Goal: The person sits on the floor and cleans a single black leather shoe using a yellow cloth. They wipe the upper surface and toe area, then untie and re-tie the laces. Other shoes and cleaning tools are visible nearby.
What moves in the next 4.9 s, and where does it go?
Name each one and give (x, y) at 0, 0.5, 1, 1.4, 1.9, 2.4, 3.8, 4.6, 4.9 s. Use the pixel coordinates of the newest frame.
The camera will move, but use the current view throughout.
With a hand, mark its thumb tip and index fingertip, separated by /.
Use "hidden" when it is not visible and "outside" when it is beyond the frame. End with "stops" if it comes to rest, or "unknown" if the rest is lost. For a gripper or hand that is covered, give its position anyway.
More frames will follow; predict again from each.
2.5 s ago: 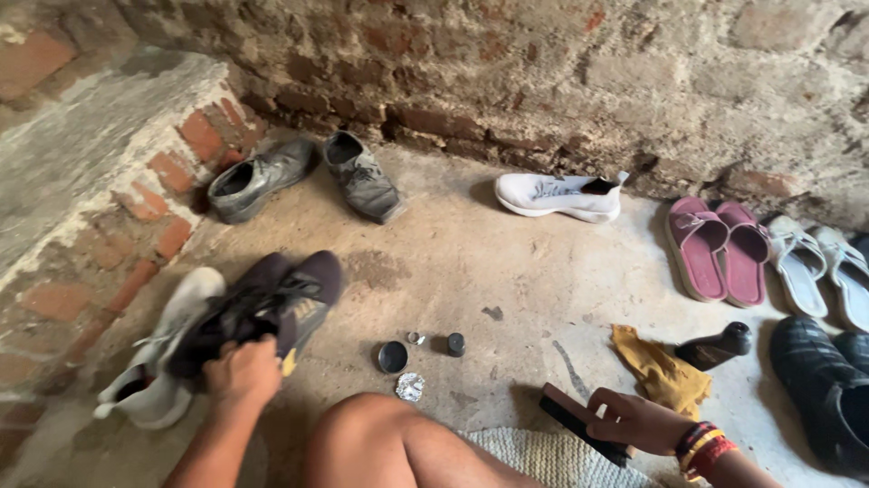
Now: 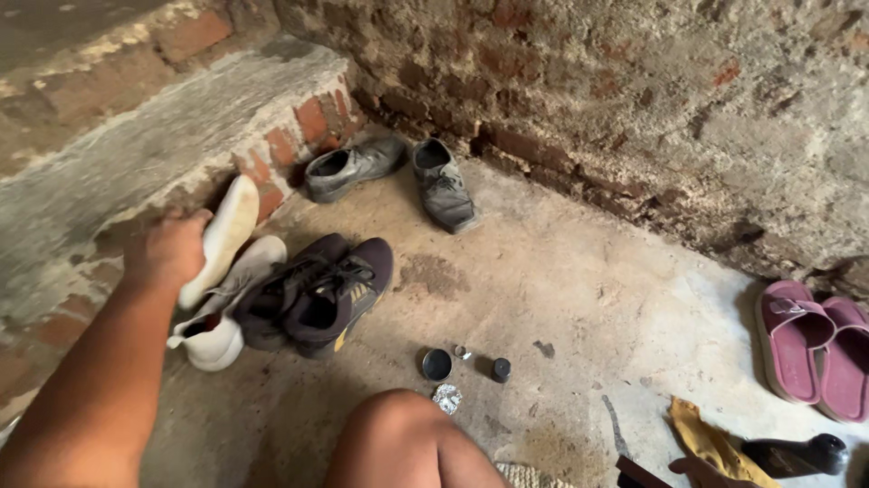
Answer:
black leather lace-up shoe: (443, 184) (443, 184) (371, 176) (382, 186) (707, 305) outside (799, 327) (800, 373) (849, 416)
yellow cloth: (713, 445) (713, 445) (713, 445) (713, 445) (713, 445) (713, 445) (713, 445) outside (811, 389)
wooden shoe brush: hidden outside outside outside (662, 456) (651, 433) (658, 454) stops
white slip-on sneaker: (221, 240) (125, 291) (125, 291) (125, 291) (125, 291) (125, 291) hidden hidden hidden
left hand: (191, 244)/(207, 216) (340, 236)/(337, 224) (357, 163)/(341, 156) (356, 158)/(340, 163) (462, 262)/(504, 252) (473, 282)/(529, 250) (602, 264)/(642, 266) (621, 312)/(660, 324) (635, 371)/(667, 368)

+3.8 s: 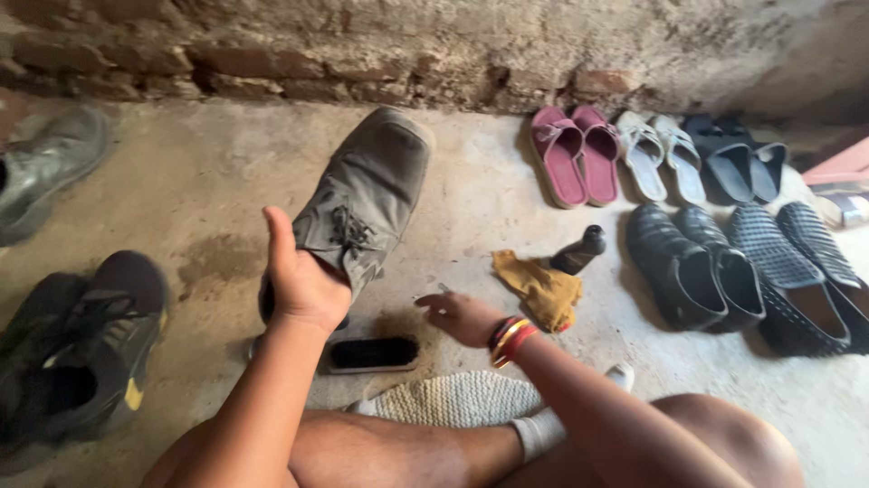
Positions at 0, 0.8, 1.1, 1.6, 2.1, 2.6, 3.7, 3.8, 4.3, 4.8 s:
black leather lace-up shoe: (356, 217) (405, 254) (457, 276) (447, 272) (443, 273) (442, 278) (497, 219) (505, 220) (473, 268) (454, 250)
yellow cloth: (539, 289) (501, 202) (407, 264) (544, 181) (353, 306) (340, 290) (420, 248) (411, 264) (450, 221) (439, 263)
left hand: (265, 207)/(340, 185) (331, 243)/(391, 231) (370, 291)/(412, 267) (423, 297)/(432, 309) (441, 335)/(426, 299) (437, 326)/(428, 309) (330, 264)/(406, 246) (318, 266)/(399, 248) (377, 263)/(424, 248) (345, 256)/(403, 239)
right hand: (427, 318)/(417, 304) (521, 240)/(514, 220) (434, 304)/(407, 293) (553, 209)/(539, 197) (398, 361)/(368, 355) (369, 373)/(335, 359) (432, 304)/(426, 267) (424, 318)/(419, 298) (479, 236)/(468, 214) (467, 304)/(455, 282)

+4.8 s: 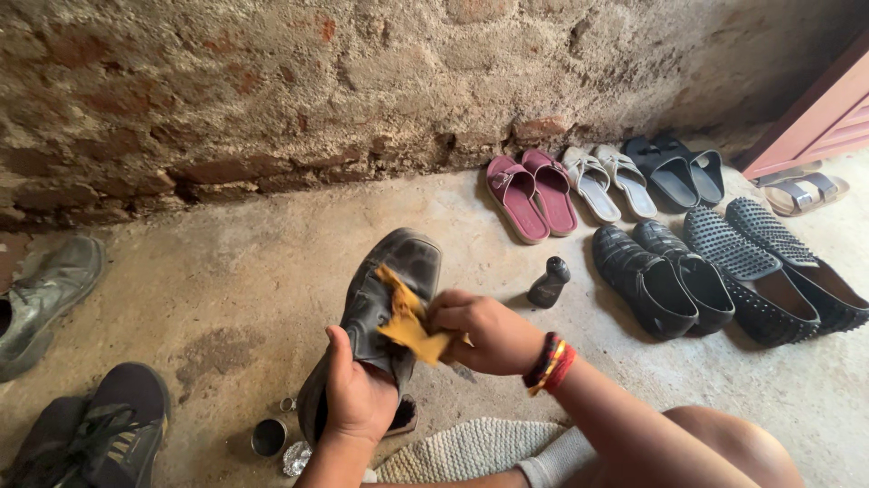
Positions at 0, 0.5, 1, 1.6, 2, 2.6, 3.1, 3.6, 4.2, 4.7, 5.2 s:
black leather lace-up shoe: (373, 325) (377, 319) (380, 356) (370, 352) (370, 317) (333, 294) (374, 278) (310, 293) (426, 324) (426, 326) (400, 311)
yellow cloth: (410, 320) (492, 253) (407, 290) (444, 259) (493, 248) (403, 344) (391, 301) (410, 342) (468, 245) (474, 248) (430, 286)
left hand: (327, 325)/(383, 299) (330, 319)/(377, 293) (402, 345)/(423, 350) (392, 336)/(413, 324) (297, 330)/(366, 292) (237, 331)/(327, 272) (316, 318)/(378, 277) (246, 328)/(288, 277) (386, 337)/(425, 307) (346, 330)/(429, 292) (325, 323)/(404, 286)
right hand: (447, 353)/(433, 334) (500, 258)/(496, 242) (407, 326)/(393, 307) (451, 287)/(449, 261) (478, 270)/(488, 242) (421, 342)/(414, 326) (410, 340)/(377, 295) (417, 370)/(408, 331) (467, 247)/(469, 210) (468, 291)/(470, 246) (459, 309)/(439, 289)

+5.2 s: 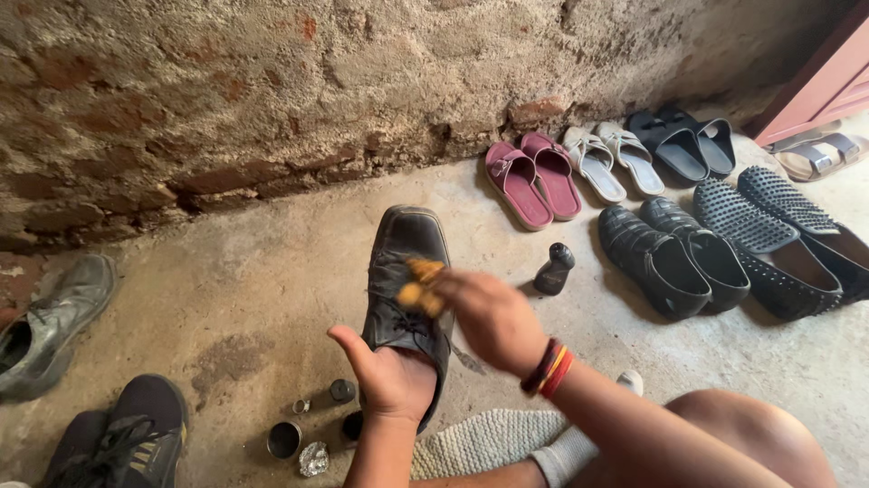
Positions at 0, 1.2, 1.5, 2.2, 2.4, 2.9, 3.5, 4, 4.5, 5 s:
yellow cloth: (422, 286) (494, 330) stops
left hand: (329, 328)/(406, 286) (382, 314)/(404, 306) (353, 310)/(391, 291) (349, 310)/(386, 300) (348, 309)/(389, 295) (420, 332)/(427, 311) (364, 308)/(391, 283) (386, 314)/(419, 297) stops
right hand: (459, 306)/(438, 287) (495, 252)/(489, 255) (506, 288)/(502, 292) (470, 304)/(471, 314) (497, 247)/(485, 258) (430, 322)/(431, 321) (500, 319)/(520, 315) (435, 337)/(433, 327) (434, 329)/(437, 322) (437, 331)/(439, 320)

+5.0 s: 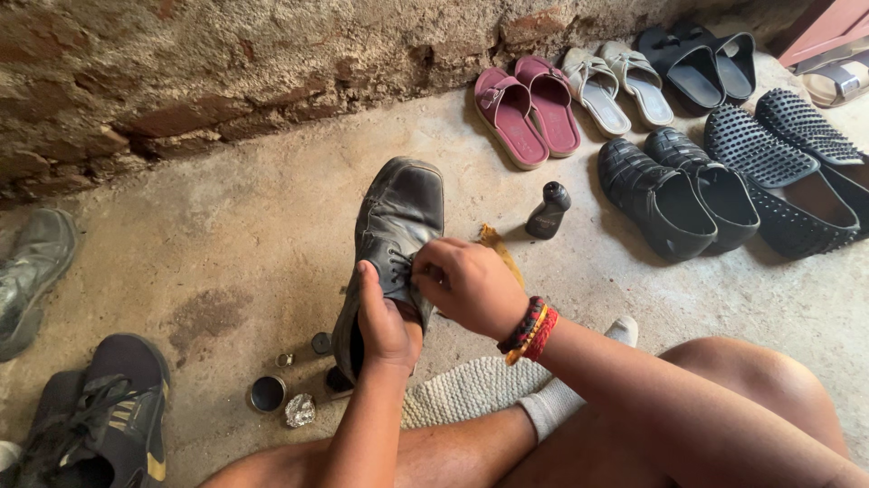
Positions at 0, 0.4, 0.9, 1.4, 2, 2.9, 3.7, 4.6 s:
black leather lace-up shoe: (392, 258) (389, 258) (393, 265) (401, 262) (401, 265) (406, 280) (418, 271) (423, 270)
left hand: (359, 264)/(399, 240) (372, 264)/(411, 246) (398, 263)/(422, 255) (373, 261)/(414, 248) (381, 257)/(420, 249) (430, 268)/(453, 266) (436, 297)/(443, 267) (444, 307)/(448, 263)
right hand: (421, 282)/(422, 271) (423, 283)/(423, 275) (445, 268)/(450, 271) (424, 285)/(429, 271) (454, 265)/(447, 274) (445, 220)/(447, 237) (449, 244)/(423, 208) (462, 217)/(450, 207)

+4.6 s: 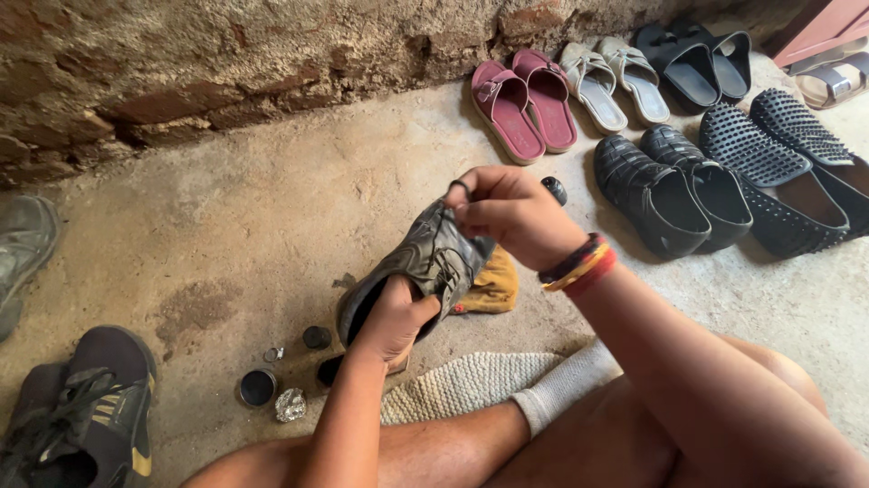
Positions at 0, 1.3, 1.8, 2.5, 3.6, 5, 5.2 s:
black leather lace-up shoe: (418, 264) (405, 252) (398, 246) (398, 237) (399, 238) (392, 237) (371, 235)
left hand: (439, 302)/(443, 257) (431, 283)/(434, 269) (430, 284)/(428, 261) (382, 255)/(393, 252) (387, 253)/(395, 250) (376, 254)/(386, 248) (356, 247)/(365, 235)
right hand: (460, 211)/(449, 200) (430, 271)/(436, 265) (435, 271)/(439, 260) (431, 272)/(441, 267) (434, 266)/(434, 255) (446, 297)/(452, 298) (461, 343)/(462, 348)

